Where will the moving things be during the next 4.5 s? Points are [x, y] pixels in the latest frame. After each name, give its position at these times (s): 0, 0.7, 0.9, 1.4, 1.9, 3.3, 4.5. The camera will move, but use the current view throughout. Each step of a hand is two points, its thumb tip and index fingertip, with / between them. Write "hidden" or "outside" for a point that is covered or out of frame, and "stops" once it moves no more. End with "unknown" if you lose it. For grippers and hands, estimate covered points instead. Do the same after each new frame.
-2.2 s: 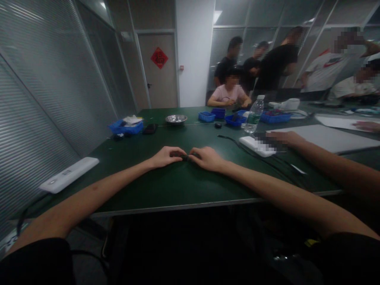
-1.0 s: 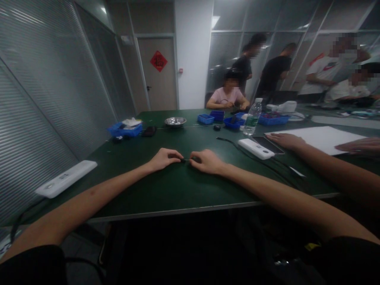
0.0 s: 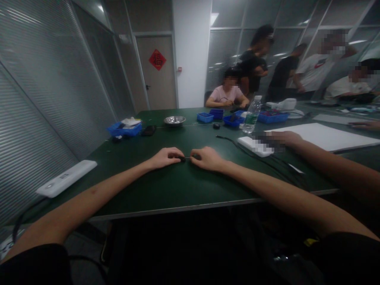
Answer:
small black plastic part: [182, 159] [137, 142] [135, 142] [136, 141] hidden hidden hidden
left hand: [181, 161]/[185, 159] [137, 143]/[138, 142] stops

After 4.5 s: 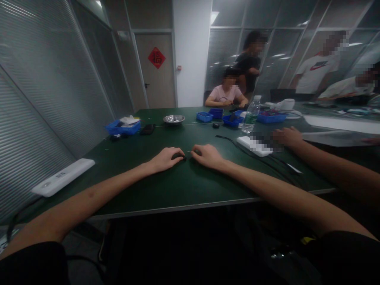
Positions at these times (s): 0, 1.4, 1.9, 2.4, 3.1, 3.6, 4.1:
small black plastic part: [183, 158] [128, 140] [127, 141] [126, 141] hidden hidden hidden
left hand: [183, 159]/[186, 157] [128, 142]/[132, 140] unknown

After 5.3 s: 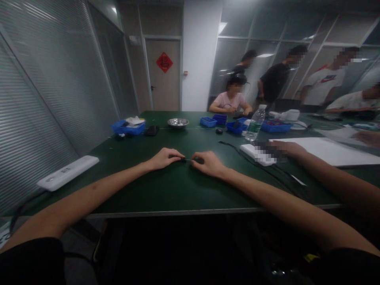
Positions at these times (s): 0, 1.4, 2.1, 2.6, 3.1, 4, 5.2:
small black plastic part: [183, 160] [185, 161] [182, 159] [147, 143] hidden hidden hidden
left hand: [180, 160]/[186, 158] [182, 161]/[186, 161] [183, 161]/[185, 161] [148, 142]/[149, 142] [136, 141]/[134, 140] [181, 160]/[184, 157] [183, 163]/[187, 160]

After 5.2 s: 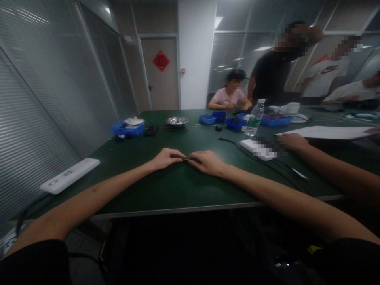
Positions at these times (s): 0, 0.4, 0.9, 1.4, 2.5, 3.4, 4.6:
small black plastic part: [185, 160] [184, 158] [167, 148] [132, 142] hidden hidden hidden
small black plastic part: hidden hidden hidden hidden [135, 144] [154, 148] [185, 159]
left hand: [183, 161]/[187, 158] [184, 161]/[187, 157] [166, 150]/[168, 147] [134, 145]/[135, 144] [135, 144]/[136, 142] [152, 150]/[154, 147] [183, 163]/[186, 158]
right hand: [190, 163]/[188, 161] [191, 160]/[190, 159] [195, 156]/[195, 156] [194, 157]/[194, 157] [194, 157]/[194, 157] [193, 159]/[192, 159] [190, 161]/[189, 160]

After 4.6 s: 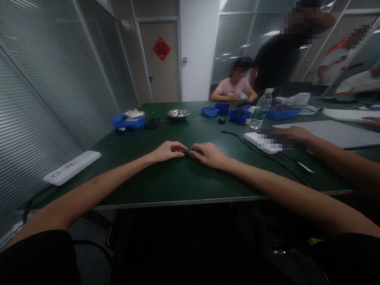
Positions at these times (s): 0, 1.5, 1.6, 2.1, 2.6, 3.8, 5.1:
small black plastic part: hidden hidden [141, 137] [186, 154] [185, 152] [148, 137] hidden
right hand: [192, 154]/[190, 153] [196, 152]/[195, 152] [196, 153]/[195, 152] [194, 155]/[193, 154] [196, 150]/[196, 150] stops

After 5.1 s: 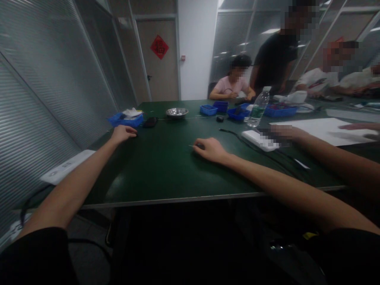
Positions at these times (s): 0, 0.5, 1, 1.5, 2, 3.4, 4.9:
small black plastic part: [136, 135] [139, 136] [183, 152] [184, 153] [182, 151] hidden hidden
left hand: [137, 136]/[136, 133] [141, 137]/[141, 134] [183, 153]/[185, 150] [183, 155]/[184, 152] [183, 153]/[184, 151] [142, 134]/[139, 133] [181, 153]/[186, 150]
right hand: [194, 148]/[195, 148] [194, 149]/[194, 148] [193, 153]/[191, 151] [190, 155]/[188, 153] [192, 151]/[191, 150] [193, 150]/[193, 149] [189, 154]/[186, 152]

